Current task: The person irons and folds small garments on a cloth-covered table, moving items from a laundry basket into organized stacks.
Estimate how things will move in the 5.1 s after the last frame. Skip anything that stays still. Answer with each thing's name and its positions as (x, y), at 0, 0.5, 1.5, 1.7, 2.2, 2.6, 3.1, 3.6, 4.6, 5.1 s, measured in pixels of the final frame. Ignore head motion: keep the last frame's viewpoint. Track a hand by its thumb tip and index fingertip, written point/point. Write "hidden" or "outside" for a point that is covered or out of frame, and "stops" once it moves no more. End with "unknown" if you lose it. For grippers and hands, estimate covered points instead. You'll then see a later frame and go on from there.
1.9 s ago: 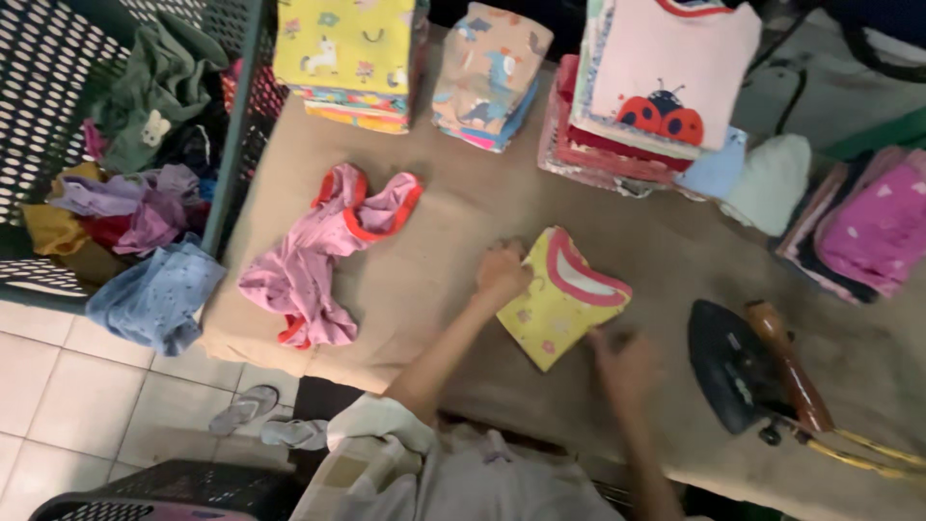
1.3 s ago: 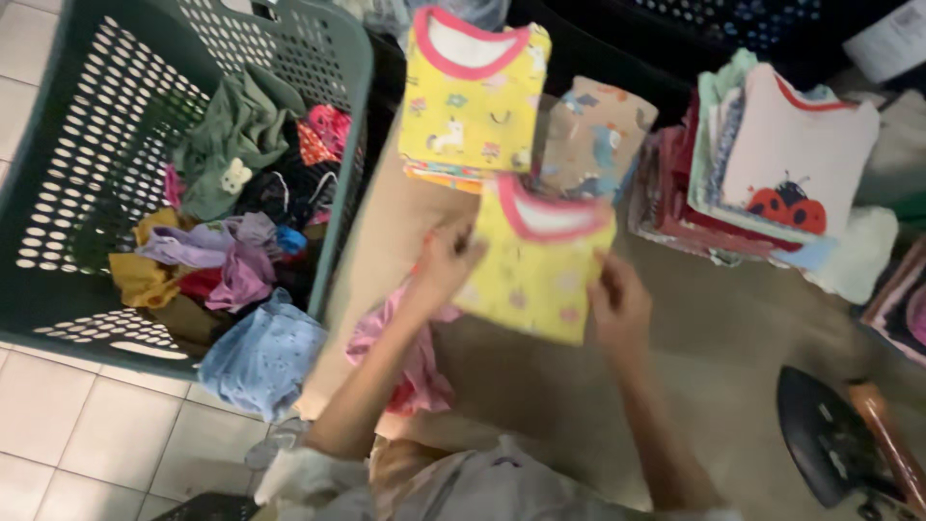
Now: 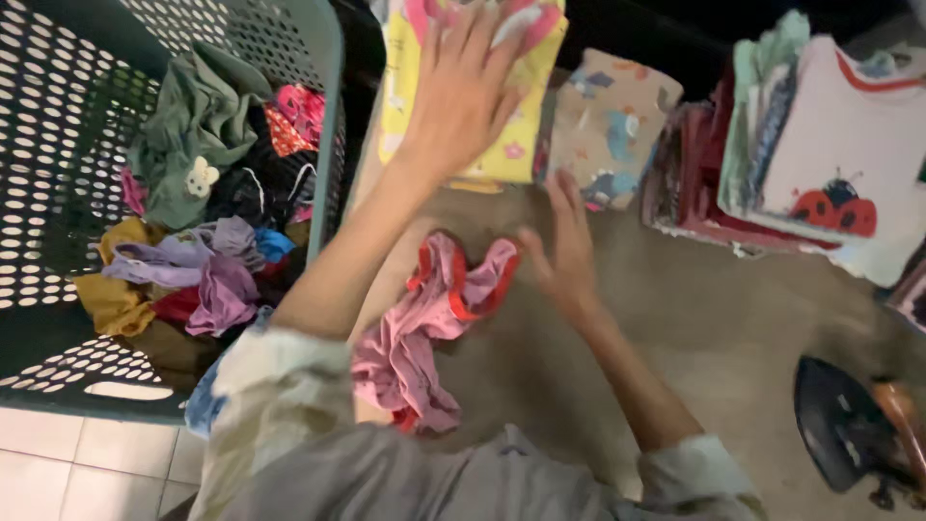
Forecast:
pink onesie with red trim: (422, 326) (440, 348) (737, 403) (723, 398) (860, 472) (614, 352) (616, 355) (604, 346) outside (614, 398)
black iron with wooden handle: (857, 427) (854, 439) (920, 468) stops
left hand: (515, 93)/(510, 31) (524, 325)/(516, 315) (692, 393)/(710, 356) (660, 379)/(647, 346) outside (554, 440)/(569, 422) (553, 451)/(551, 444) (504, 428)/(504, 409) outside (571, 320)/(572, 303)
right hand: (528, 232)/(556, 182) (876, 425)/(919, 422) (825, 417)/(850, 404) (743, 373)/(769, 352) outside (660, 451)/(680, 416) (581, 453)/(576, 439) (618, 467)/(619, 455) outside (758, 363)/(763, 350)

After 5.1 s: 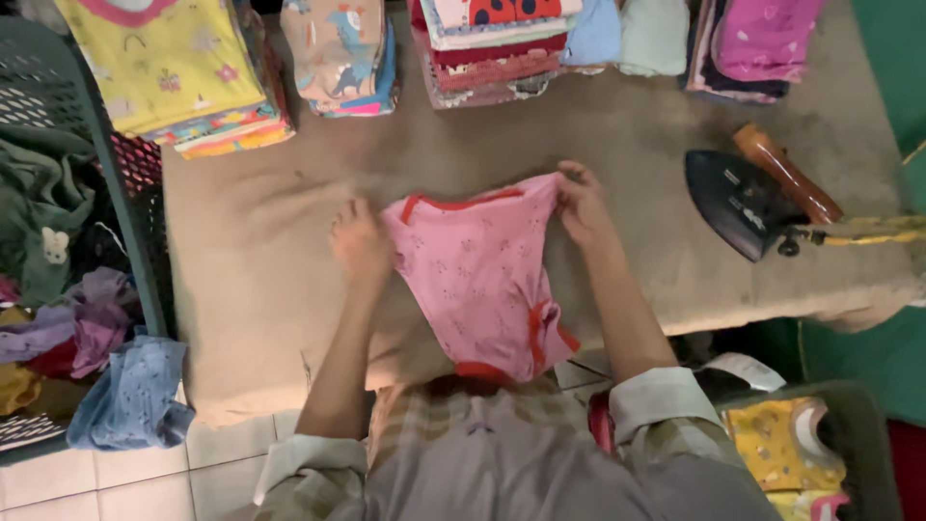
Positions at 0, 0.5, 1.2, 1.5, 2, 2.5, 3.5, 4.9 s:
pink onesie with red trim: (480, 275) (481, 279) (500, 255) (486, 249) (556, 284) (693, 218) (469, 263) (463, 274)
left hand: (374, 217)/(364, 202) (493, 202)/(476, 199) (486, 166)/(472, 156) (427, 174)/(404, 160) (444, 215)/(449, 203) (570, 105)/(601, 91) (320, 396)/(315, 364) (377, 364)/(376, 347)
right hand: (559, 177)/(563, 166) (528, 199)/(528, 171) (538, 184)/(537, 176) (541, 161)/(558, 156) (677, 248)/(695, 235) (804, 307)/(829, 303) (380, 343)/(378, 330) (539, 336)/(521, 315)

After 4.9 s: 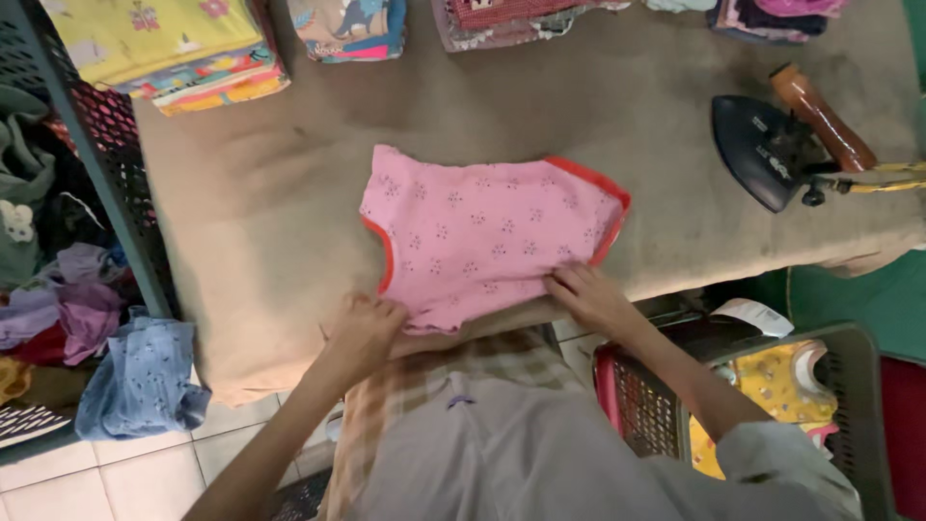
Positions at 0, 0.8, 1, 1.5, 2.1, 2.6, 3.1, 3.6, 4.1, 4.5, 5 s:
pink onesie with red trim: (489, 239) (501, 235) (498, 241) (503, 240) (513, 249) (513, 237) (515, 234) (513, 230) (528, 235) (476, 250) (462, 276)
black iron with wooden handle: (778, 145) (778, 145) (778, 145) (778, 145) (778, 145) (778, 145) (778, 145) (778, 145) (761, 164) (603, 203) (422, 259)
left hand: (404, 334)/(402, 316) (519, 266)/(511, 225) (521, 264)/(514, 227) (534, 268)/(525, 231) (551, 208)/(558, 186) (554, 192)/(562, 160) (563, 243)/(564, 205) (572, 289)/(579, 276) (401, 290)/(375, 276) (410, 327)/(396, 328) (361, 379)/(349, 382)
right hand: (567, 301)/(549, 280) (653, 214)/(661, 210) (598, 261)/(596, 270) (597, 286)/(609, 269) (594, 222)/(617, 181) (574, 225)/(580, 201) (589, 229)/(591, 198) (633, 212)/(633, 191) (788, 159)/(805, 136) (636, 198)/(640, 164) (440, 256)/(425, 242)

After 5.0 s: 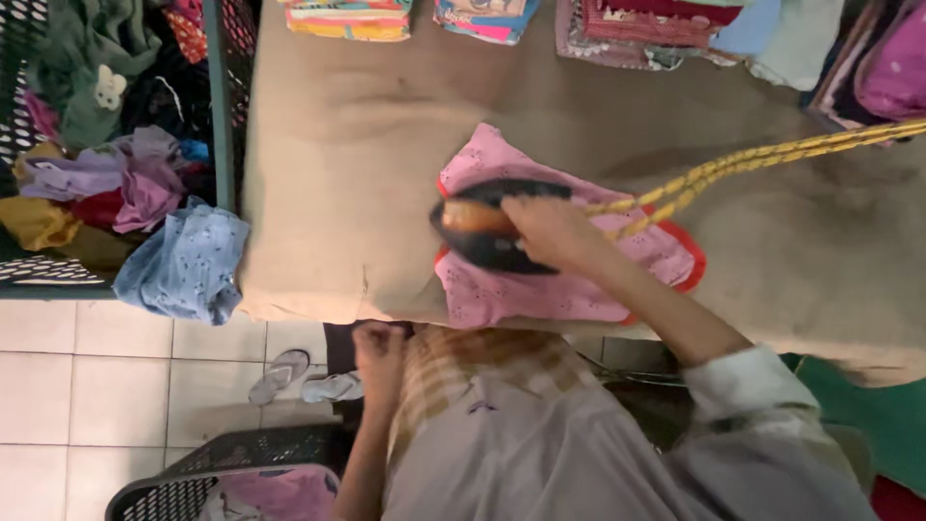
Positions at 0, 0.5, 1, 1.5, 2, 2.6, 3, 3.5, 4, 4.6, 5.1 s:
pink onesie with red trim: (550, 253) (550, 253) (594, 232) (608, 237) (587, 215) (564, 222) (566, 231) (568, 237) (575, 243) (591, 238) (560, 239)
black iron with wooden handle: (503, 224) (603, 249) (768, 230) (833, 232) stops
left hand: (398, 327)/(385, 327) (356, 279)/(342, 272) (458, 318)/(464, 300) (473, 306)/(472, 294) (466, 238)/(453, 239) (469, 168)/(440, 162) (457, 197)/(469, 186) (466, 227)/(468, 191) (598, 238)/(601, 202) (627, 204)/(617, 185) (646, 254)/(658, 214)
right hand: (521, 226)/(511, 209) (639, 242)/(641, 227) (799, 233)/(819, 214) (691, 292)/(701, 276) (616, 277)/(631, 261) (631, 219)/(632, 190) (625, 222)/(625, 203) (503, 251)/(504, 199) (710, 257)/(735, 257) (609, 283)/(622, 269) (648, 255)/(661, 259)

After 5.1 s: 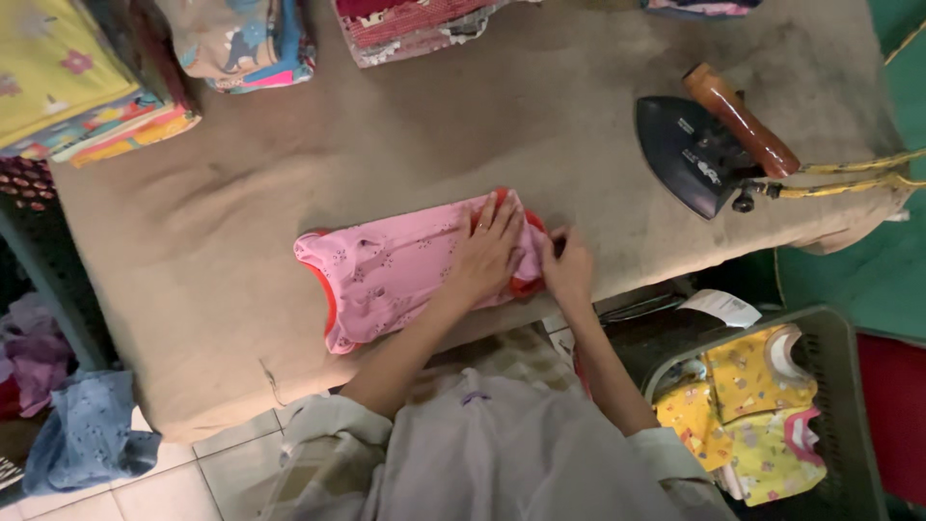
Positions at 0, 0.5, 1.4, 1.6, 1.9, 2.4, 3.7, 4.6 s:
pink onesie with red trim: (422, 268) (334, 305) (249, 360) (240, 371) (316, 323) (399, 199) (425, 218) (324, 335)
black iron with wooden handle: (709, 148) (709, 148) (709, 148) (709, 148) (709, 148) (709, 148) (704, 155) (401, 224)
left hand: (521, 247)/(517, 204) (386, 281)/(393, 263) (371, 341)/(346, 298) (377, 336)/(345, 302) (398, 236)/(393, 218) (407, 157)/(408, 125) (435, 206)/(417, 164) (258, 303)/(244, 288)
right hand: (538, 238)/(554, 236) (399, 327)/(395, 300) (350, 219)/(364, 210) (366, 231)/(371, 203) (429, 309)/(453, 292) (529, 184)/(535, 159) (721, 162)/(762, 113) (416, 235)/(398, 218)

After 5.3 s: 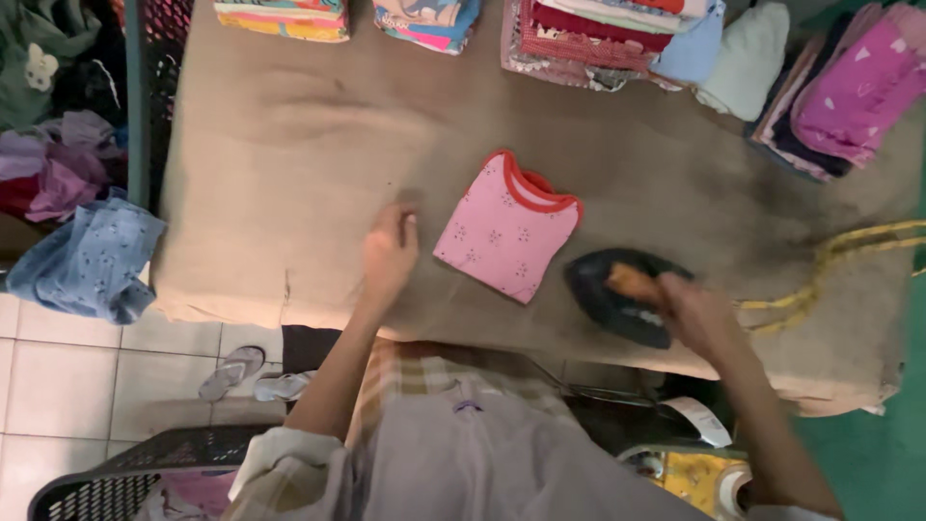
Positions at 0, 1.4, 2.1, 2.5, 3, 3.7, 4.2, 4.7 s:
pink onesie with red trim: (509, 229) outside outside outside outside stops
black iron with wooden handle: (631, 297) (705, 249) stops
bunch of pink, orange and black clothes: (97, 41) (97, 41) (97, 41) (97, 41) (97, 41) (189, 77) (1, 23) outside
left hand: (411, 218)/(411, 208) outside outside outside (53, 53)/(47, 57) (205, 91)/(190, 69) outside outside
right hand: (657, 304)/(668, 292) outside outside outside (350, 50)/(367, 16) (340, 194)/(346, 169) (316, 179)/(324, 150) (520, 191)/(530, 171)

